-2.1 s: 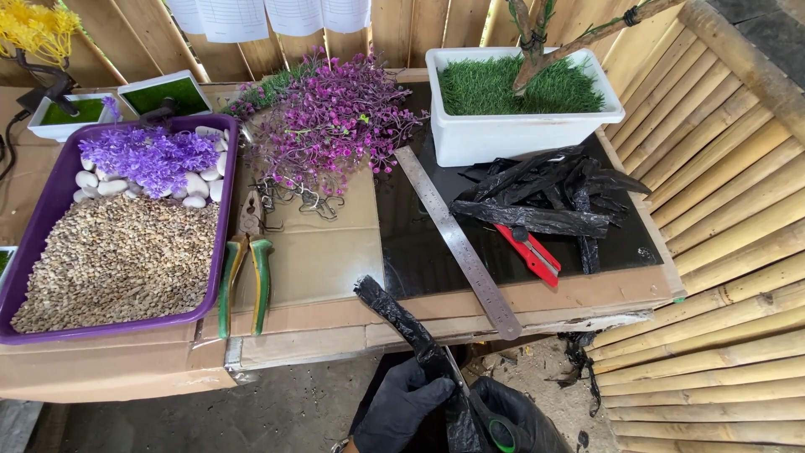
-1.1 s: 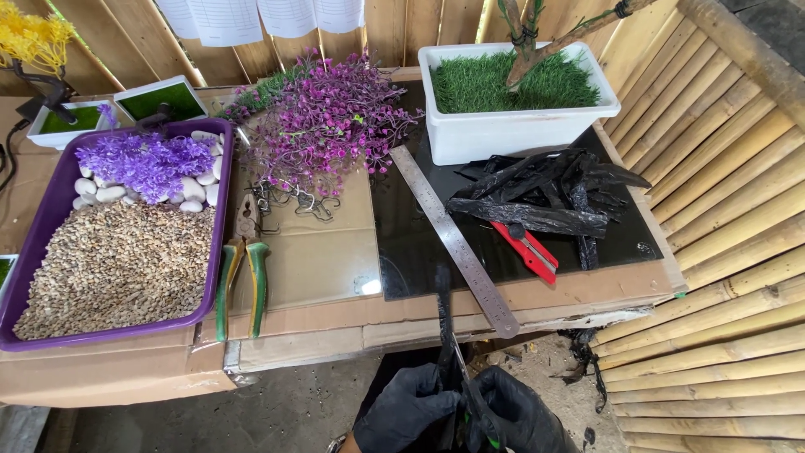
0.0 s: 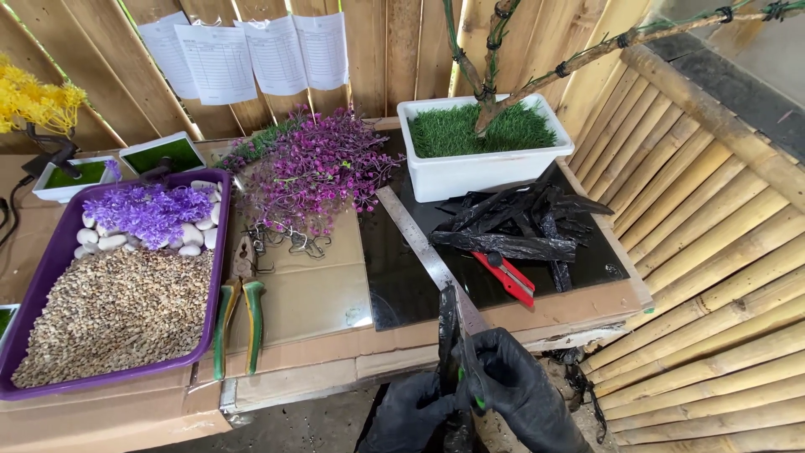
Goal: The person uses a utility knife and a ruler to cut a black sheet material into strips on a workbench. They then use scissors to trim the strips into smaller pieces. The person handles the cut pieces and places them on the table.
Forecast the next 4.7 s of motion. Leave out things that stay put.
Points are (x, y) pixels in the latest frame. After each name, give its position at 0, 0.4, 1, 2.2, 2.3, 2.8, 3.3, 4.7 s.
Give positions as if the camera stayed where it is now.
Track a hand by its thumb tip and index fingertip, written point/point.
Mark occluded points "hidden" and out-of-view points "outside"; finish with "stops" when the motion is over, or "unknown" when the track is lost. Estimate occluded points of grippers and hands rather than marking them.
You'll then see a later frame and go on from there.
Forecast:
green-handled scissors: (468, 359) (537, 287) (418, 266) stops
wide black plastic strip: (448, 337) (405, 344) (387, 315) (521, 202) (516, 203) (493, 146) hidden hidden
bunch of black plastic strips: (506, 239) (506, 239) (506, 239) (506, 239) (506, 239) (491, 204) (373, 177) (519, 207)
left hand: (460, 395)/(452, 394) (429, 397)/(432, 387) (371, 324)/(381, 315) (449, 274)/(457, 246) (449, 250)/(455, 220) (489, 184)/(479, 184) (347, 132)/(331, 121) (493, 180)/(498, 150)
right hand: (463, 375)/(459, 351) (523, 317)/(529, 292) (428, 270)/(424, 256) (532, 192)/(523, 183) (531, 200)/(526, 188) (483, 193)/(482, 182) (509, 224)/(495, 207) (512, 135)/(521, 112)

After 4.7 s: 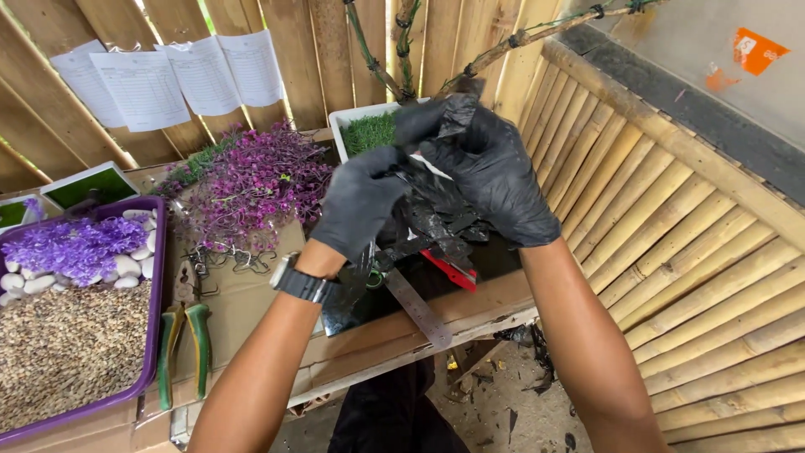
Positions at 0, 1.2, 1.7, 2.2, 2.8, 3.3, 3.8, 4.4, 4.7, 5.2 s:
bunch of black plastic strips: (434, 201) (286, 248) (233, 243) (280, 257) (231, 285) stops
long black plastic strip: hidden (388, 192) (418, 201) (470, 172) (441, 183) (434, 201) (360, 290) (403, 246) (408, 248) (406, 211)
left hand: (415, 179)/(416, 151) (264, 184)/(258, 166) (210, 169)/(206, 161) (285, 262)/(277, 219) (304, 229)/(284, 180) (379, 228)/(377, 219) (390, 237)/(401, 233) (395, 263)/(389, 255) (392, 257)/(395, 255) (346, 229)/(338, 221)
right hand: (416, 135)/(424, 114) (454, 202)/(448, 211) (454, 188)/(444, 201) (543, 137)/(520, 138) (476, 169)/(461, 182) (480, 174)/(472, 189) (456, 248)/(434, 179) (410, 238)/(417, 210) (431, 249)/(430, 230) (467, 203)/(467, 191)

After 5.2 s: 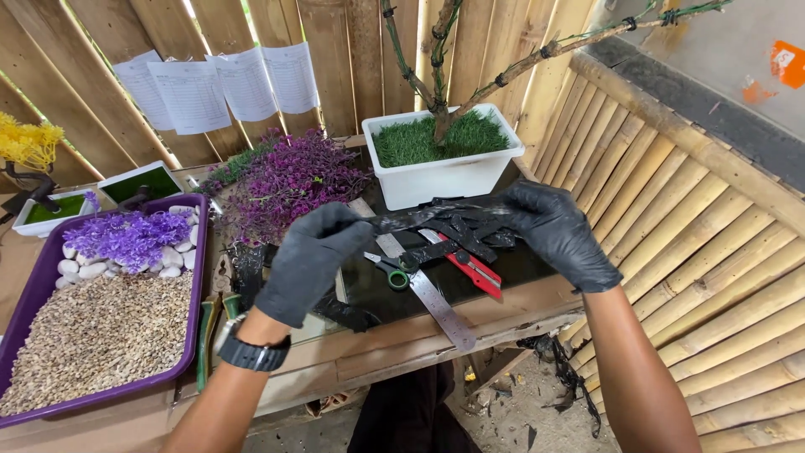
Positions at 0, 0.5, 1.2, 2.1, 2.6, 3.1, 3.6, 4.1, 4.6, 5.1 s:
long black plastic strip: (434, 214) (409, 194) (463, 226) (415, 233) (362, 242) (423, 254) (441, 264) (454, 263) (437, 260) (427, 282)
left hand: (377, 228)/(370, 221) (282, 193)/(275, 192) (447, 245)/(440, 211) (406, 194)/(413, 199) (280, 199)/(269, 190) (411, 274)/(421, 248) (428, 285)/(432, 261) (424, 290)/(429, 278) (381, 282)/(404, 260) (393, 288)/(406, 272)
right hand: (494, 209)/(494, 197) (515, 195)/(509, 198) (492, 218)/(490, 208) (432, 259)/(437, 226) (446, 248)/(442, 244) (447, 260)/(441, 243) (460, 256)/(450, 240) (480, 252)/(470, 245) (465, 252)/(457, 238) (434, 295)/(440, 284)

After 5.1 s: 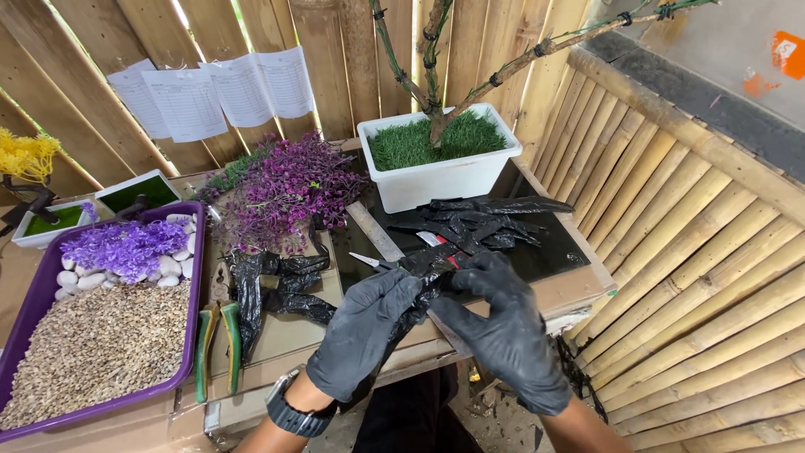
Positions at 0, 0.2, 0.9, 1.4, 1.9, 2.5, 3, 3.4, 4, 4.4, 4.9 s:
long black plastic strip: (425, 287) (424, 301) (432, 290) (424, 290) (415, 272) (412, 284) (416, 281) (437, 263) (502, 276) (461, 274) (452, 317)
left hand: (391, 293)/(404, 276) (382, 295)/(400, 275) (417, 292)/(428, 284) (409, 301)/(415, 289) (375, 280)/(381, 272) (352, 264)/(354, 253) (388, 258)/(389, 237) (361, 248)/(350, 191) (461, 301)/(464, 295) (442, 298)/(447, 284) (447, 325)/(452, 297)
right hand: (432, 300)/(438, 289) (440, 283)/(442, 270) (446, 275)/(457, 275) (441, 279)/(444, 271) (461, 262)/(460, 258) (437, 304)/(438, 260) (414, 277)/(409, 260) (437, 272)/(427, 263) (496, 274)/(483, 276) (503, 359)/(503, 329) (461, 314)/(465, 314)

